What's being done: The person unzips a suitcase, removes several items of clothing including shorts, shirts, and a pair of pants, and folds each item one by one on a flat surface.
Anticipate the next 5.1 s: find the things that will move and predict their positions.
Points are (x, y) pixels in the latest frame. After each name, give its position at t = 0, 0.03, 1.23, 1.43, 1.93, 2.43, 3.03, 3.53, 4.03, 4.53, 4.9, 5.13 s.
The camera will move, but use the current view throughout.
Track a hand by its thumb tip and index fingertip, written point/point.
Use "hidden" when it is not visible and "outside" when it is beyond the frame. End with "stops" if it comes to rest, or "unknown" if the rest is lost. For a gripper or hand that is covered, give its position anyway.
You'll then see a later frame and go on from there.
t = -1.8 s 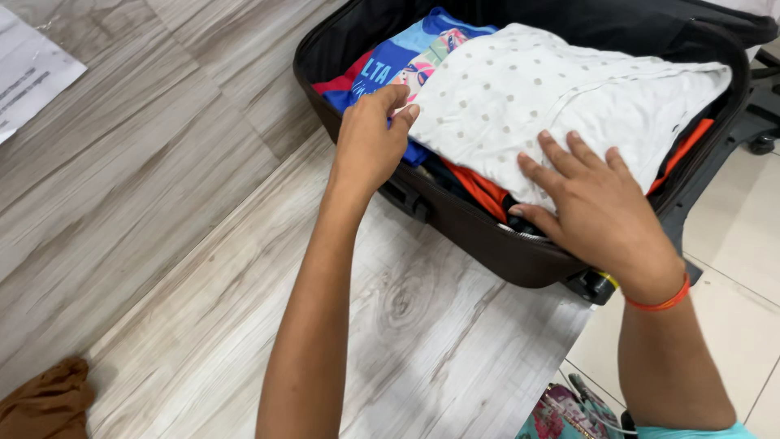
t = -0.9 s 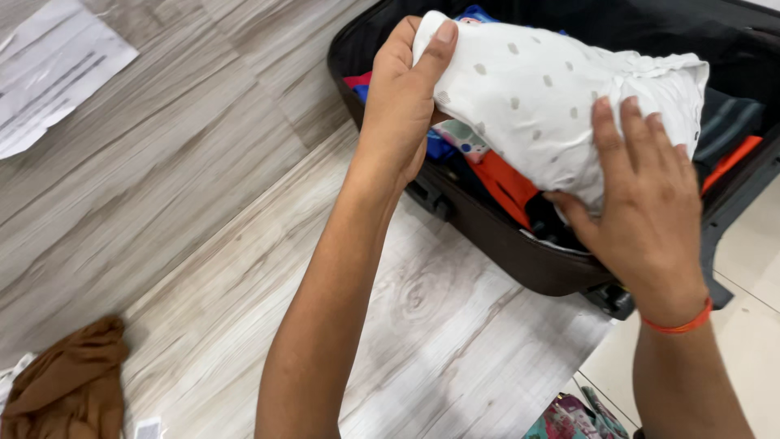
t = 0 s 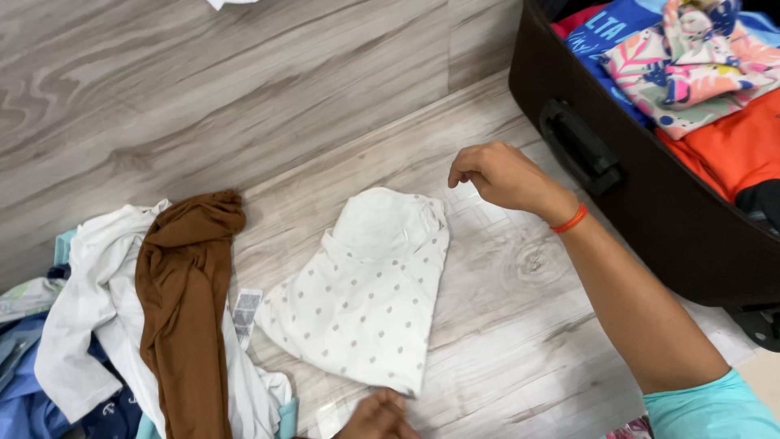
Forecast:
white shirt with gray polka dots: (368, 293) (368, 293) (405, 309) (418, 301) (427, 274) (431, 272) (436, 268) (437, 269) (432, 267) (432, 276) stops
left hand: (397, 375)/(404, 377) (410, 388)/(416, 393) (352, 236)/(384, 243) (373, 244)/(374, 230) (397, 260)/(376, 225) (402, 272)/(373, 237) (401, 270)/(371, 239) (398, 266)/(376, 227) (385, 254)/(372, 220) (376, 249)/(352, 214) (350, 243)/(341, 240) (321, 231)/(316, 234)
right hand: (474, 176)/(452, 183) (470, 182)/(449, 187) (429, 237)/(432, 224) (445, 234)/(445, 219) (426, 236)/(432, 200) (438, 228)/(430, 198) (472, 195)/(482, 189) (472, 199)/(474, 180) (473, 199)/(473, 197) (462, 228)/(456, 222) (479, 210)/(470, 189) (482, 195)/(480, 181)

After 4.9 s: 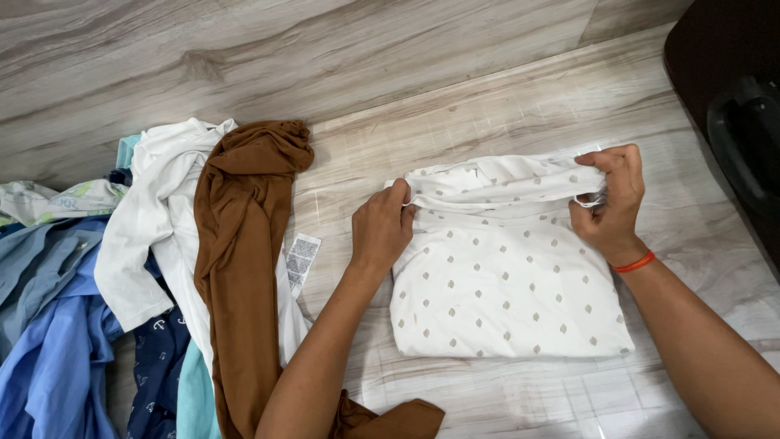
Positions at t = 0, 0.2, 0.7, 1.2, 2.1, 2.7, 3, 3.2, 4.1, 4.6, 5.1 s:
white shirt with gray polka dots: (506, 260) (504, 257) (509, 248) (502, 211) (492, 275) (485, 174) (476, 211) (468, 210) (476, 194) (474, 198) (474, 205)
left hand: (412, 205)/(404, 200) (382, 187)/(377, 190) (428, 224)/(435, 211) (369, 182)/(363, 188) (325, 196)/(238, 144) (332, 95)/(276, 27) (362, 236)/(332, 263) (354, 269)/(330, 309) (374, 266)/(344, 216) (340, 249)/(344, 216) (389, 263)/(382, 272)
right hand: (581, 190)/(580, 163) (589, 172)/(594, 153) (626, 160)/(596, 141) (645, 166)/(612, 117) (680, 100)/outside (636, 39)/outside (625, 164)/(656, 182) (635, 181)/(671, 214) (659, 202)/(663, 139) (661, 180)/(758, 108) (643, 206)/(662, 215)

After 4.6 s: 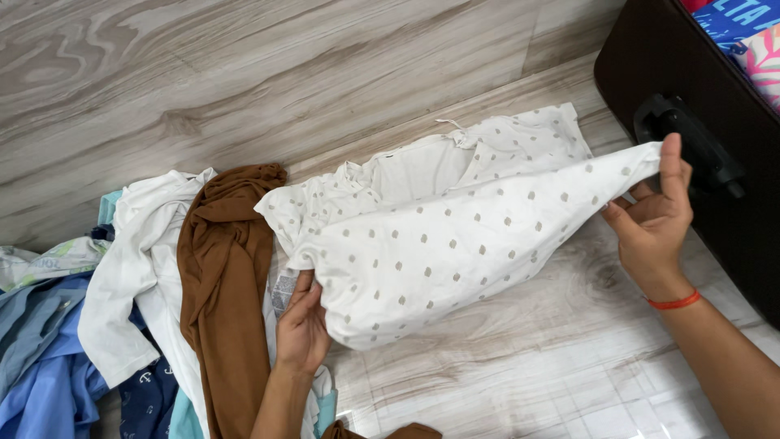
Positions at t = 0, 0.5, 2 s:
white shirt with gray polka dots: (439, 229) (442, 234) (463, 246)
left hand: (317, 290)/(319, 256) (367, 298)/(361, 307) (400, 341)/(392, 314)
right hand: (600, 199)/(665, 133) (592, 222)/(611, 228) (608, 262)/(602, 199)

